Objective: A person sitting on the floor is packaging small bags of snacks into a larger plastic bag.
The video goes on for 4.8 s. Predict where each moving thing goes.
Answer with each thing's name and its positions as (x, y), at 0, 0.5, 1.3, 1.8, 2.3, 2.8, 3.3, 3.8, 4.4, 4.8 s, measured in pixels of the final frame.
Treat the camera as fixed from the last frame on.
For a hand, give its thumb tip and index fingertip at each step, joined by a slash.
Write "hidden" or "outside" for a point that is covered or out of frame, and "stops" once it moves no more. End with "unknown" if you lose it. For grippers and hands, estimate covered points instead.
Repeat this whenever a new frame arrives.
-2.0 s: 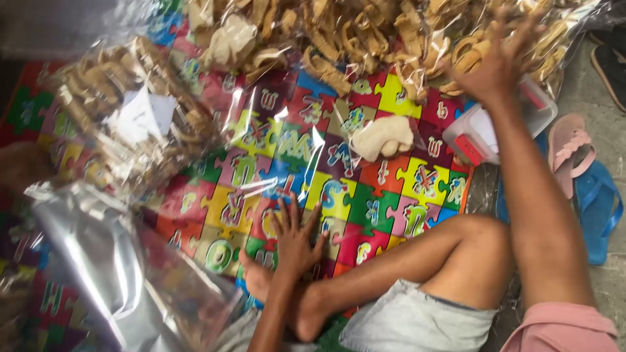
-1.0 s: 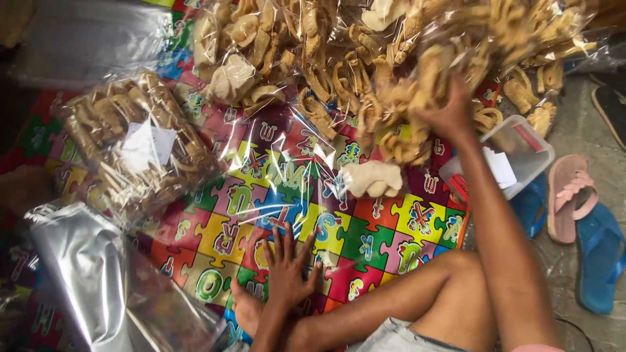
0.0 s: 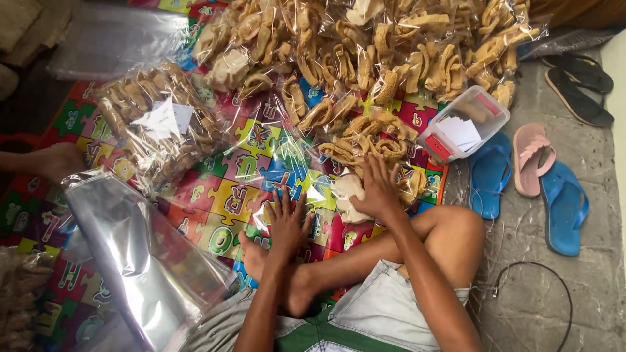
large clear plastic bag: (277, 161) (277, 161) (282, 173) (282, 173) (282, 169) (279, 172) stops
small packet of tan crackers: (379, 150) (385, 147) (390, 137) (327, 199) (315, 214) (316, 212) (327, 192) (343, 221) (337, 229) (336, 206)
small packet of white crackers: (350, 197) (364, 204) stops
left hand: (313, 213)/(305, 191) (310, 210)/(296, 191) (315, 215)/(315, 218) (314, 220)/(314, 219) (302, 208)/(300, 202) (301, 211)/(297, 200) (303, 207)/(302, 205) (304, 210)/(305, 208) (304, 207)/(307, 202) (309, 212)/(312, 208)
right hand: (354, 198)/(360, 164) (368, 189)/(379, 170) (410, 156)/(415, 156) (343, 191)/(336, 196) (334, 199)/(327, 201) (335, 200)/(322, 198) (347, 191)/(336, 183) (363, 206)/(354, 203) (353, 212)/(347, 210) (349, 204)/(356, 192)

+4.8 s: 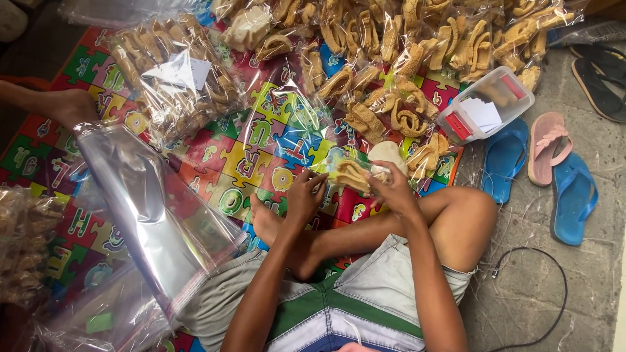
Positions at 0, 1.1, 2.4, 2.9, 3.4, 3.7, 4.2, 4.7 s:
large clear plastic bag: (293, 137) (295, 138) (297, 144) (313, 150) (308, 149) (312, 160) (323, 146) (309, 161)
small packet of tan crackers: (352, 176) (340, 174) (313, 171) (314, 157) (324, 142) (304, 164) (329, 131) (310, 124)
left hand: (325, 181)/(328, 177) (323, 181)/(333, 172) (343, 190)/(350, 175) (356, 198)/(354, 198) (350, 207)/(352, 194) (371, 210)/(376, 203) (332, 218)/(335, 188) (335, 234)/(332, 205)
right hand: (366, 175)/(374, 164) (344, 192)/(345, 170) (328, 202)/(325, 191) (329, 181)/(321, 168) (338, 164)/(337, 150) (334, 168)/(329, 148) (347, 152)/(351, 130) (331, 158)/(328, 142)

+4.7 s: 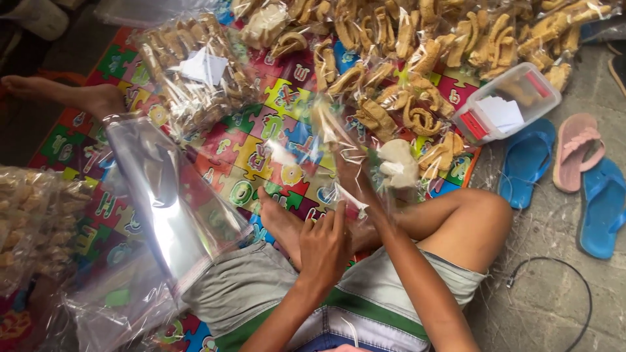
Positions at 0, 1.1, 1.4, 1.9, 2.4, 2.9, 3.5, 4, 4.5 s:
large clear plastic bag: (323, 156) (331, 164) (332, 167) (326, 169) (325, 167) (318, 160) (324, 156) (321, 149) (318, 158)
small packet of tan crackers: (328, 122) (340, 120) (350, 114) (341, 127) (336, 125) (318, 115) (314, 111) stops
small packet of tan crackers: (376, 117) (376, 117) (376, 117) (376, 117) (376, 117) (376, 117) (376, 117) (383, 114) (407, 109)
left hand: (343, 229)/(342, 200) (298, 176)/(301, 186) (301, 196)/(301, 204) (287, 192)/(295, 197) (287, 192)/(293, 199) (284, 170)/(286, 176) (290, 126)/(291, 131) (354, 197)/(331, 173) (350, 220)/(348, 217)
right hand: (346, 156)/(344, 141) (350, 189)/(345, 181) (355, 191)/(347, 179) (340, 151)/(345, 130) (358, 139)/(336, 125) (314, 160)/(329, 130) (357, 248)/(350, 226) (388, 132)/(405, 121) (422, 126)/(449, 104)

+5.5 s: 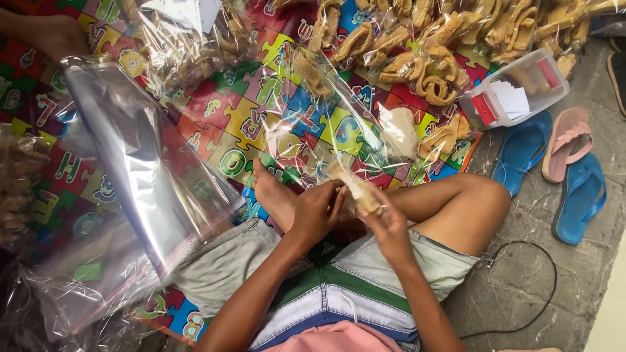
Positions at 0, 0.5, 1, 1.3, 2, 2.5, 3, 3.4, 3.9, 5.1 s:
large clear plastic bag: (328, 127) (321, 124) (305, 132) (308, 134) (297, 123) (301, 129) (296, 128) (296, 128) (291, 127) (296, 125)
small packet of tan crackers: (358, 191) (299, 123) (297, 112) (304, 99) (289, 93) (296, 89) (294, 94) (301, 83) (287, 80) (290, 71)
left hand: (345, 188)/(346, 184) (346, 191)/(349, 187) (263, 131)/(257, 137) (268, 132)/(267, 138) (247, 126)/(250, 133) (254, 125)/(256, 133) (256, 128)/(255, 135) (256, 127)/(254, 133) (309, 147)/(292, 131) (255, 114)/(242, 116)
right hand: (365, 211)/(371, 184) (314, 146)/(315, 129) (305, 136)/(310, 116) (321, 120)/(324, 109) (295, 108)/(322, 85) (313, 107)/(318, 85) (304, 122)/(318, 119) (304, 111)/(304, 123) (295, 120)/(310, 113) (304, 107)/(310, 97)

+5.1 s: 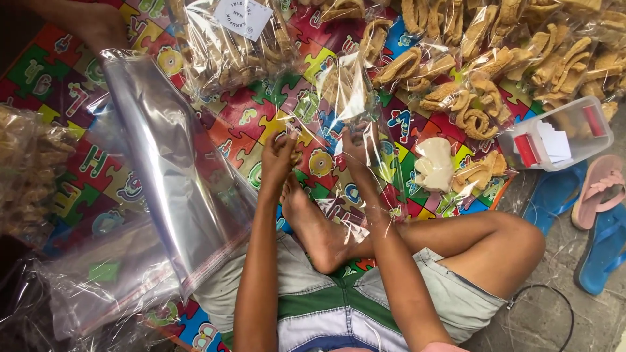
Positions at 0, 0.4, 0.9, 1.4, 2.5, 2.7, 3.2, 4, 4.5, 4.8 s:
large clear plastic bag: (335, 147) (334, 146) (336, 136) (338, 146) (336, 144) (336, 144) (334, 145) (332, 143) (330, 135) (327, 135)
small packet of tan crackers: (354, 86) (347, 83) (352, 78) (355, 90) (349, 89) (348, 88) (345, 84) (353, 81) (356, 75) (342, 65)
small packet of tan crackers: (335, 93) (327, 95) (336, 84) (337, 98) (333, 98) (333, 100) (330, 101) (332, 97) (342, 86) (332, 76)
left hand: (296, 133)/(279, 131) (300, 140)/(310, 148) (291, 143)/(301, 151) (293, 143)/(304, 146) (296, 145)/(308, 146) (297, 145)/(309, 146) (297, 143)/(309, 147) (299, 143)/(311, 147) (294, 143)/(305, 147) (289, 143)/(300, 149)
right hand: (346, 131)/(353, 121) (332, 120)/(335, 116) (345, 117)/(347, 102) (338, 137)/(352, 124) (344, 117)/(356, 104) (343, 116)/(353, 103) (337, 124)/(362, 123) (335, 127)/(354, 124) (344, 113)/(356, 105) (335, 109)/(354, 95)

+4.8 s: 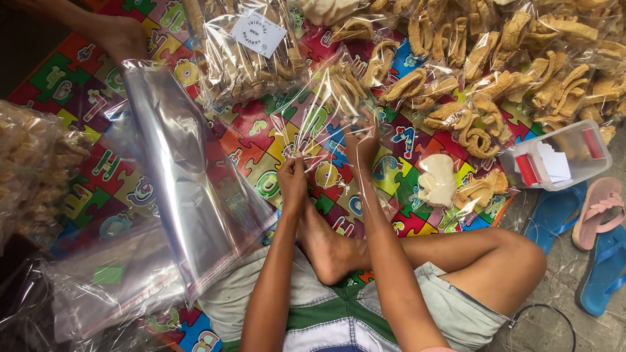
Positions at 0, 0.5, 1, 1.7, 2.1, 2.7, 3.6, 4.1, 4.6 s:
large clear plastic bag: (335, 149) (346, 151) (338, 151) (333, 159) (332, 160) (333, 155) (344, 145) (346, 145) (365, 137)
small packet of tan crackers: (340, 93) (342, 109) (329, 107) (342, 132) (346, 97) stops
small packets of curled tan crackers: (481, 130) (481, 130) (481, 130) (481, 130) (481, 130) (481, 130) (490, 123) (520, 110) (390, 198)
left hand: (298, 155)/(308, 162) (296, 154)/(307, 160) (300, 153)/(311, 163) (286, 150)/(290, 149) (284, 151)/(289, 150) (288, 144)/(292, 150) (287, 156)/(289, 153) (317, 175)/(300, 165) (375, 211)/(367, 196)
right hand: (343, 124)/(361, 112) (347, 170)/(362, 134) (344, 129)/(340, 130) (361, 156)/(358, 160) (345, 149)/(356, 142) (346, 148)/(344, 137) (468, 157)/(486, 116) (489, 135)/(527, 103) (381, 207)/(384, 190)

